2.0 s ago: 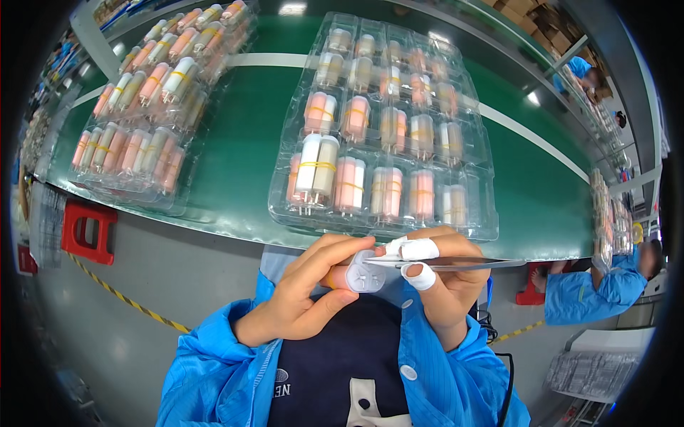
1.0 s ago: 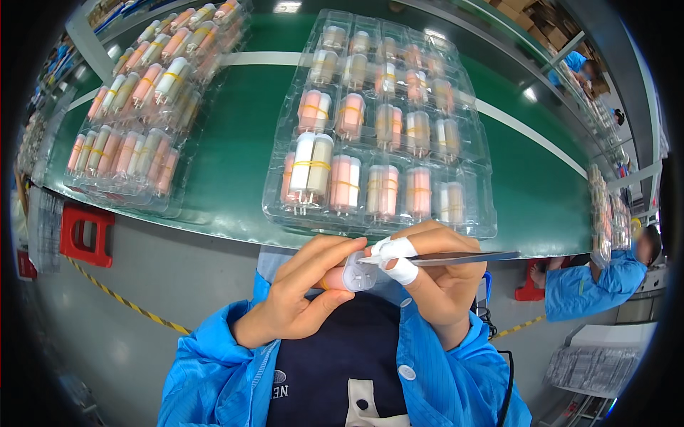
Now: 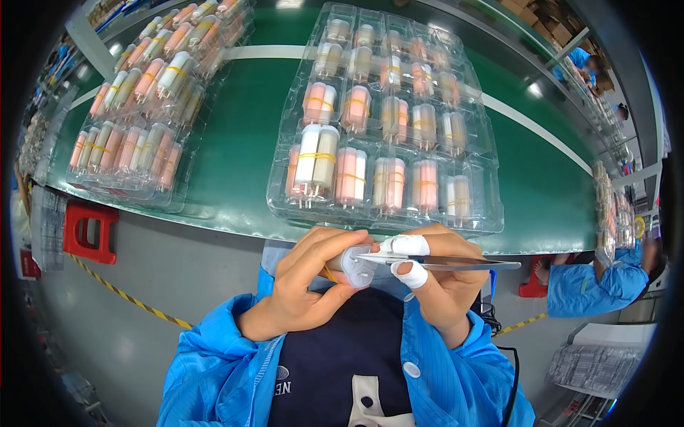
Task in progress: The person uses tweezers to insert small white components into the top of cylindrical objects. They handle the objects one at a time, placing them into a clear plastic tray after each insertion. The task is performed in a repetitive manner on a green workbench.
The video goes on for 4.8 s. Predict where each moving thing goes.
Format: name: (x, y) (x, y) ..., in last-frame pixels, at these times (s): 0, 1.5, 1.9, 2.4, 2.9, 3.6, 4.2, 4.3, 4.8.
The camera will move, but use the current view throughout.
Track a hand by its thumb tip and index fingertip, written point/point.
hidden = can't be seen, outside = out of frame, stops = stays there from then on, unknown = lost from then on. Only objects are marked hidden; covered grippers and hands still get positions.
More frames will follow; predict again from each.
metal tweezers with white tips: (440, 262) (435, 239) (438, 261) (441, 258) (443, 260) (437, 264) (435, 271) stops
left hand: (356, 278)/(365, 231) (351, 275)/(363, 238) (365, 279)/(359, 239) (359, 275)/(351, 240) (360, 273)/(354, 242) (358, 272)/(352, 242) (354, 274)/(356, 237) stops
right hand: (392, 270)/(399, 245) (389, 250)/(386, 241) (397, 266)/(402, 243) (396, 261)/(402, 241) (398, 261)/(405, 242) (395, 263)/(400, 244) (391, 267)/(396, 251) (390, 267)/(395, 252) (396, 268)/(399, 253)

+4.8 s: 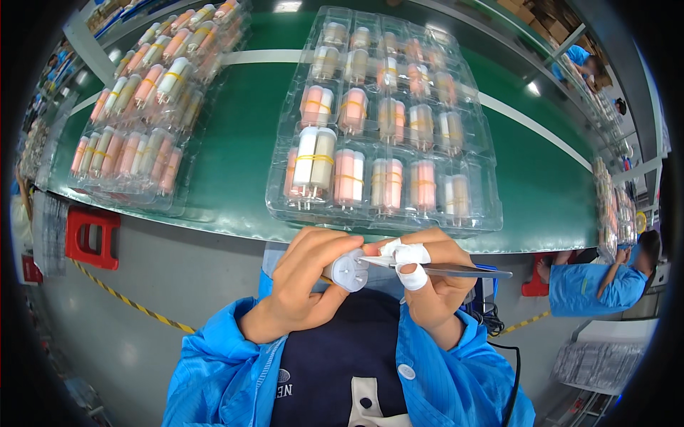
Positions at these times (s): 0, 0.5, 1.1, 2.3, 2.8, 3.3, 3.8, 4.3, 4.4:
metal tweezers with white tips: (436, 269) (435, 252) (437, 257) (443, 266) (431, 240) (445, 230) (521, 215) (532, 232) (533, 233)
rubber-banded bundle of three cylinders: (342, 270) (345, 268) (337, 265) (341, 264) (344, 241) (347, 239) (304, 217) (302, 232) (301, 232)
left hand: (350, 275)/(357, 238) (338, 268)/(359, 240) (357, 274)/(352, 232) (369, 280)/(350, 237) (365, 260)/(346, 206) (373, 255)/(355, 197) (330, 221)/(306, 175) (329, 232)/(300, 187) (326, 233)/(298, 188)
right hand: (394, 267)/(397, 252) (386, 253)/(384, 243) (393, 260)/(397, 239) (406, 276)/(407, 253) (410, 241)/(409, 222) (434, 231)/(426, 215) (522, 209)/(516, 187) (534, 224)/(531, 203) (536, 229)/(534, 207)

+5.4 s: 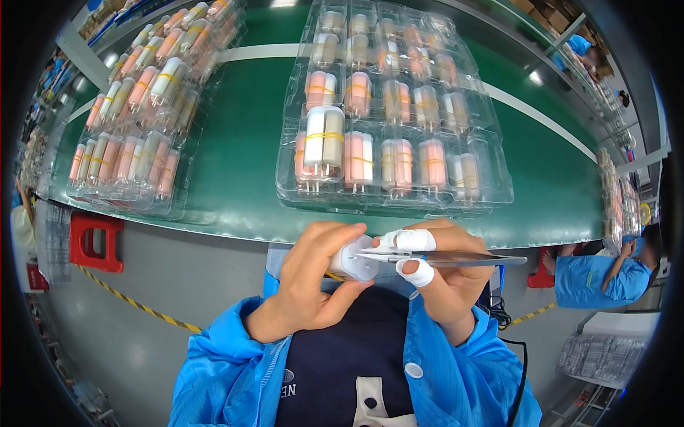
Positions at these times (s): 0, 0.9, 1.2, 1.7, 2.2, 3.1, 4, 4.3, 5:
metal tweezers with white tips: (440, 257) (436, 248) (436, 249) (439, 240) (446, 234) (439, 234) (440, 240) (439, 245) (443, 223)
left hand: (368, 278)/(361, 226) (364, 272)/(360, 227) (365, 273)/(360, 225) (365, 273)/(365, 230) (370, 272)/(358, 222) (361, 269)/(355, 223) stops
right hand: (395, 265)/(404, 237) (398, 257)/(400, 237) (395, 254)/(397, 237) (393, 251)/(388, 234) (413, 241)/(412, 221) (400, 242)/(396, 223) (401, 244)/(398, 230) (401, 250)/(399, 237) (391, 240)/(387, 227)

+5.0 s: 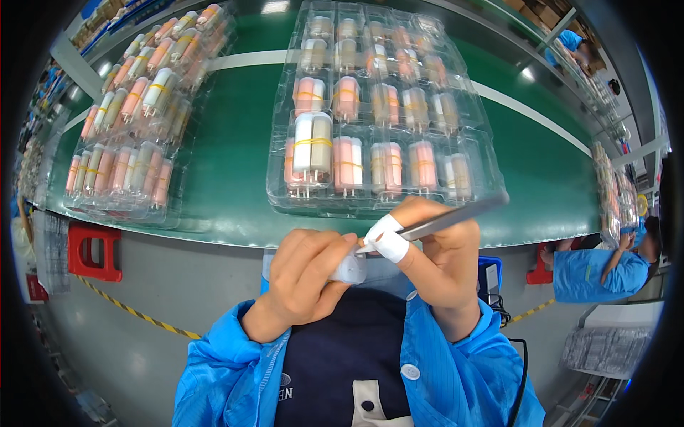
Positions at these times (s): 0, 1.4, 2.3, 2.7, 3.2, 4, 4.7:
metal tweezers with white tips: (433, 225) (466, 222) (479, 232) (483, 234) (550, 211) (541, 206) (541, 207)
rubber-banded bundle of three cylinders: (343, 266) (342, 262) (315, 259) (322, 259) (375, 136) (367, 147) (367, 147)
left hand: (350, 272)/(353, 237) (353, 275)/(347, 228) (315, 280)/(322, 207) (311, 277)/(332, 204) (399, 161)/(391, 100) (158, 97)/(152, 77) (169, 91)/(163, 66)
right hand: (382, 244)/(377, 231) (445, 228)/(440, 209) (461, 230)/(454, 218) (466, 234)/(459, 219) (556, 210)/(549, 196) (542, 203)/(535, 188) (546, 201)/(536, 190)

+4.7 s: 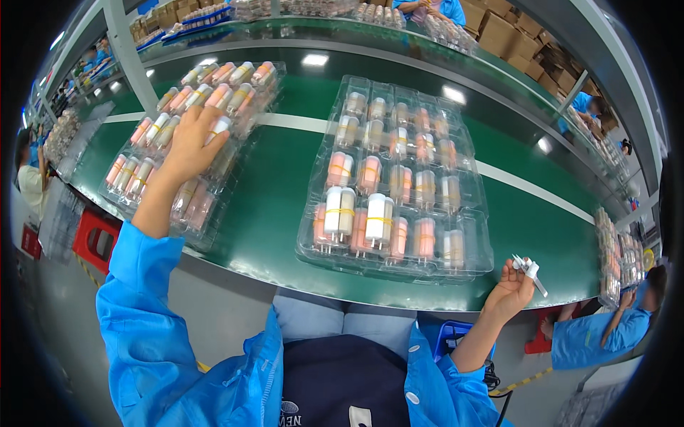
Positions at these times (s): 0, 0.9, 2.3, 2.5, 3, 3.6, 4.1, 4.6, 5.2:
metal tweezers with white tips: (530, 274) (434, 314) (422, 298) (421, 297) (425, 297) (424, 299) (422, 298) (421, 294) (425, 286)
rubber-banded bundle of three cylinders: (218, 131) (355, 299) stops
left hand: (221, 133)/(220, 108) (357, 317)/(359, 273) (358, 326)/(366, 274) (358, 325)/(366, 275) (358, 328)/(369, 285) (353, 323)/(364, 283) (353, 318)/(364, 280) stops
right hand: (535, 269)/(527, 260) (398, 320)/(406, 301) (385, 302)/(388, 285) (387, 301)/(389, 287) (385, 303)/(381, 292) (387, 302)/(393, 285) (385, 301)/(389, 285) (389, 299)/(392, 283) (384, 295)/(382, 285)

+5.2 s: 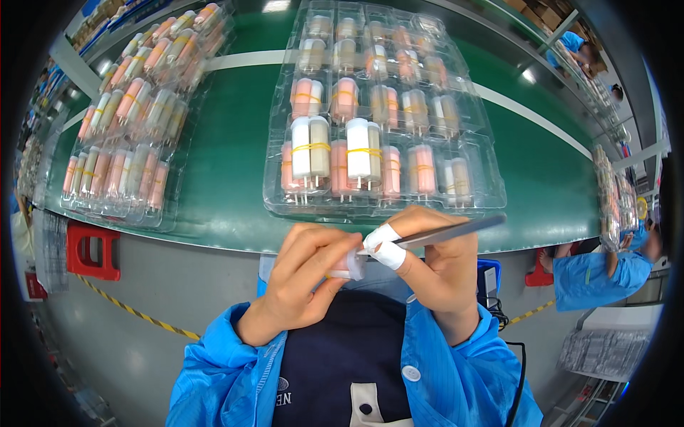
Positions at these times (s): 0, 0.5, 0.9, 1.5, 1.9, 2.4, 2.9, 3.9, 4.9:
metal tweezers with white tips: (433, 236) (450, 238) (436, 259) (432, 259) (428, 261) (441, 232) (434, 248) (427, 256) (423, 252)
left hand: (344, 277)/(357, 237) (357, 286)/(354, 238) (356, 287)/(354, 236) unknown
right hand: (382, 251)/(378, 239) (420, 251)/(419, 225) (389, 267)/(394, 242) (385, 263)/(389, 244) (381, 258)/(380, 246) (403, 245)/(396, 231) (390, 262)/(391, 240) (380, 259)/(383, 239) (378, 256)/(383, 237)

